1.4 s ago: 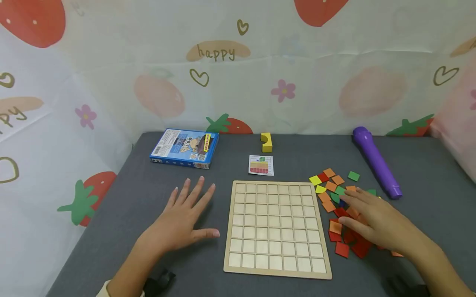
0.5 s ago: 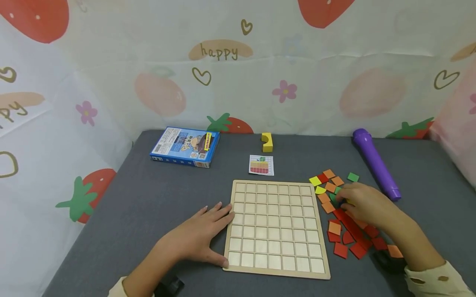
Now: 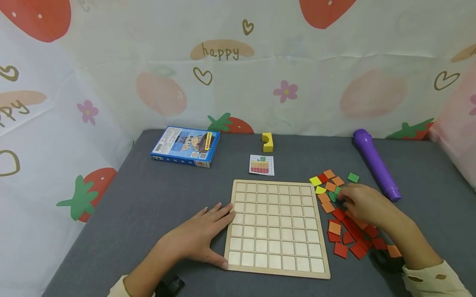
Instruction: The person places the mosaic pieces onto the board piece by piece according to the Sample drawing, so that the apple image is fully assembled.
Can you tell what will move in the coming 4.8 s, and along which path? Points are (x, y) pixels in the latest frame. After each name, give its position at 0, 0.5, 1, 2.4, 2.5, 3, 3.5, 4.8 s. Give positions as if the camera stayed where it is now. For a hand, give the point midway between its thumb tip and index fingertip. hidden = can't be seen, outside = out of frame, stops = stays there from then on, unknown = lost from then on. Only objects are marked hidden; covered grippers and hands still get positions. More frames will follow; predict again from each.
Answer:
dark blue half-round mosaic piece: hidden (329, 196) (300, 196) (260, 194) (259, 196) stops
right hand: (330, 200) (319, 196) (294, 194) (256, 191) (255, 194) (257, 198) (265, 196) (327, 191)

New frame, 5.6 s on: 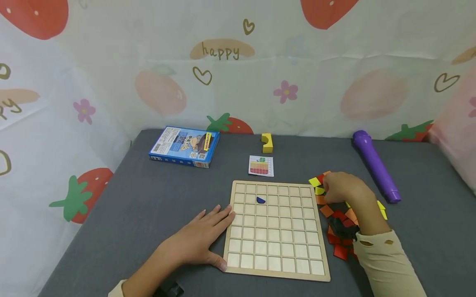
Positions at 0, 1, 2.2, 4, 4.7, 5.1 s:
green rounded mosaic piece: hidden (321, 187) (271, 190) stops
green square mosaic piece: (340, 192) (340, 192) (340, 192) (333, 189) (305, 179) (285, 187)
right hand: (321, 193) (315, 183) (268, 187) (325, 187) (299, 177) (281, 184)

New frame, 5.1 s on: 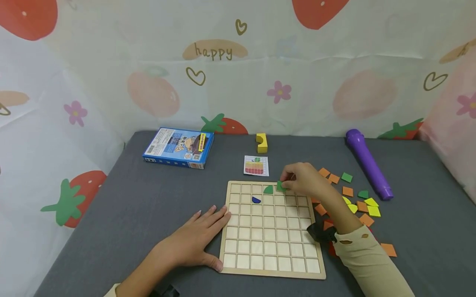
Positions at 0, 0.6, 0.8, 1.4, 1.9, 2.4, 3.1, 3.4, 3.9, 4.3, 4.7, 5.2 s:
green square mosaic piece: (347, 177) (347, 177) (347, 177) (344, 176) (345, 176) (344, 174) (314, 177) (300, 179) (284, 186) (271, 193) (268, 199) (268, 199)
right hand: (277, 183) (273, 186) (272, 187) (329, 171) (335, 176) (335, 171) (308, 172) (295, 175) (281, 181) (269, 188) (265, 195) (270, 195)

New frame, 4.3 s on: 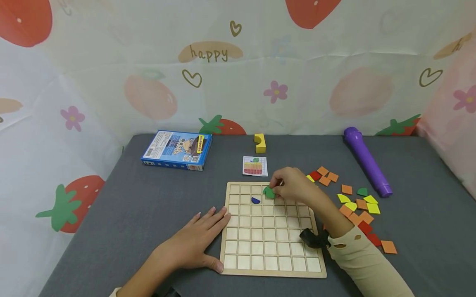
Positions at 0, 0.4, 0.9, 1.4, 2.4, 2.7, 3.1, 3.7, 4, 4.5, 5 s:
green rounded mosaic piece: (362, 191) (362, 191) (362, 191) (362, 191) (361, 191) (363, 189) (360, 195) (329, 193) (313, 194) (288, 198) (277, 199)
right hand: (268, 188) (264, 195) (269, 195) (331, 187) (346, 189) (346, 189) (344, 189) (320, 187) (305, 188) (283, 192) (273, 194)

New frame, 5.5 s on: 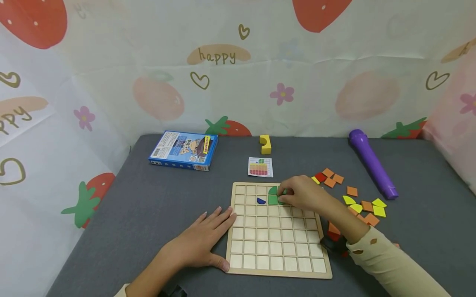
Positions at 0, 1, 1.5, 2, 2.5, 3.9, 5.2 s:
yellow rounded mosaic piece: (317, 189) (317, 189) (317, 189) (322, 197) (321, 196) (331, 196) (278, 200)
right hand: (273, 195) (295, 179) (304, 180) (307, 187) (308, 189) (321, 193) (273, 200)

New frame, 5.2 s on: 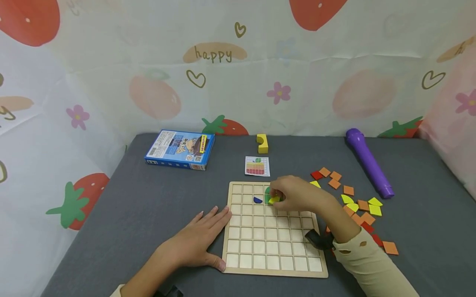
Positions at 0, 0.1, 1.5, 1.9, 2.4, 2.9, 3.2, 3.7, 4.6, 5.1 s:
yellow rounded mosaic piece: (274, 200) (270, 201) (236, 209) stops
yellow square mosaic piece: (315, 184) (315, 184) (315, 184) (313, 184) (315, 185) (298, 189) (284, 193) (260, 202) (246, 209) (248, 211)
right hand: (269, 199) (265, 201) (260, 203) (300, 185) (305, 184) (289, 188) (278, 192) (255, 200) (244, 208) (245, 212)

